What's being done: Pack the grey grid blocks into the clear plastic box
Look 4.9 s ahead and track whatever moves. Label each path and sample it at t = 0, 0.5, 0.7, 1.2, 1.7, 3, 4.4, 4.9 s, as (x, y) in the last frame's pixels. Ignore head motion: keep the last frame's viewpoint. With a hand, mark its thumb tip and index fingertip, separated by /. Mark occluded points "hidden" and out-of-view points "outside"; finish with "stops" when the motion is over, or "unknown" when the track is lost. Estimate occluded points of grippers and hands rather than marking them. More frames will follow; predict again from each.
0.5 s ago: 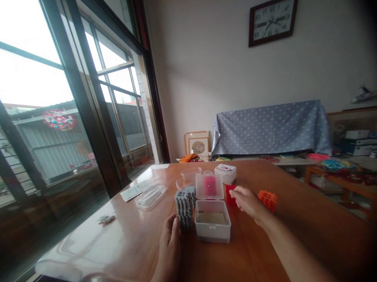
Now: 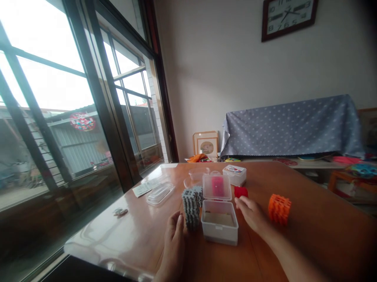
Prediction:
grey grid block: (190, 194) (190, 194) (190, 194) (192, 193) (191, 188) (227, 218) stops
left hand: (182, 216)/(182, 213) (184, 199)/(184, 188) (183, 200)/(187, 186) (184, 202)/(192, 187) (188, 196)/(194, 184) (224, 225)/(229, 222) (186, 198)/(190, 188) (186, 203)/(191, 189)

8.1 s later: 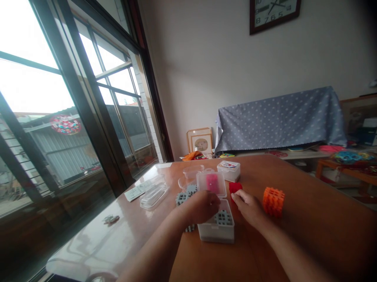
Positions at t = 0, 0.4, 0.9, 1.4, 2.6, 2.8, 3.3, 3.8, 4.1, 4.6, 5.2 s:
grey grid block: (183, 198) (183, 198) (183, 198) (183, 197) (222, 215) (221, 216) (222, 215) (223, 216) stops
left hand: (216, 206)/(219, 210) (187, 190)/(188, 187) (181, 207)/(185, 191) (182, 203)/(185, 190) (213, 218)/(218, 209) (215, 220)/(218, 209) (217, 222)/(219, 212) (217, 224)/(219, 214) (215, 212)/(217, 210) (214, 209)/(219, 209) (215, 220)/(223, 215)

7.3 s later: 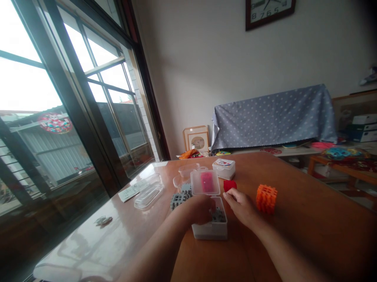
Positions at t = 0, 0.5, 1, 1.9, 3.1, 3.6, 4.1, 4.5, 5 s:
left hand: (209, 220)/(216, 217) (214, 224)/(218, 215) (213, 221)/(220, 211) (221, 218)/(217, 223) (209, 210)/(212, 214) (211, 215)/(213, 210) (213, 220)/(216, 217) (215, 219)/(216, 209) (219, 216)/(217, 223)
right hand: (225, 194)/(229, 202) (226, 194)/(229, 203) (225, 193)/(229, 202) (226, 192)/(231, 201) (221, 198)/(225, 204) (221, 200)/(222, 202) (219, 200)/(220, 200) (218, 200)/(218, 199) (223, 195)/(221, 199)

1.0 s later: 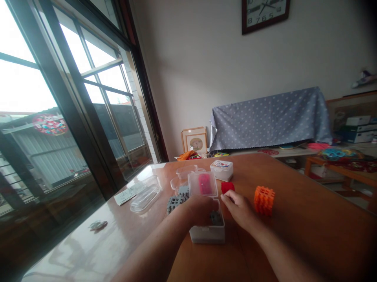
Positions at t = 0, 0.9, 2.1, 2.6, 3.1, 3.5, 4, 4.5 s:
left hand: (211, 225)/(217, 214) (218, 221)/(215, 226) (207, 213)/(210, 217) (208, 218)/(211, 213) (210, 224)/(213, 220) (212, 222)/(214, 212) (216, 219)/(215, 226) (217, 219)/(215, 227)
right hand: (223, 196)/(227, 204) (224, 195)/(228, 204) (219, 200)/(223, 206) (218, 202)/(219, 204) (216, 203)/(217, 203) (216, 203)/(216, 202) (220, 198)/(219, 202) (220, 199)/(218, 198)

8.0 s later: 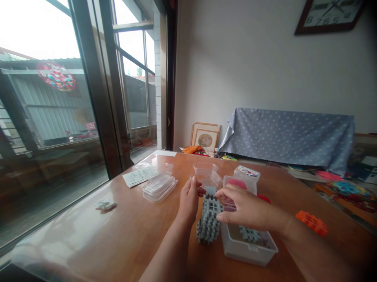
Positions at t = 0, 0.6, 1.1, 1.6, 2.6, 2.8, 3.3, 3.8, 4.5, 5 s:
grey grid block: (212, 206) (212, 204) (241, 214) (236, 225) (239, 233) (239, 233) (239, 233) (239, 233) (239, 233) hidden
grey grid block: hidden hidden (212, 208) (212, 208) (212, 208) (212, 208) (212, 208) (212, 208) (224, 203) (239, 229)
right hand: (220, 217)/(215, 199) (221, 215)/(217, 200) (250, 224)/(244, 212) (242, 237)/(240, 226) (249, 251)/(253, 242) (261, 256)/(265, 256) (265, 265)/(267, 262) (231, 222)/(226, 204) (232, 217)/(227, 201) (249, 240)/(245, 228)

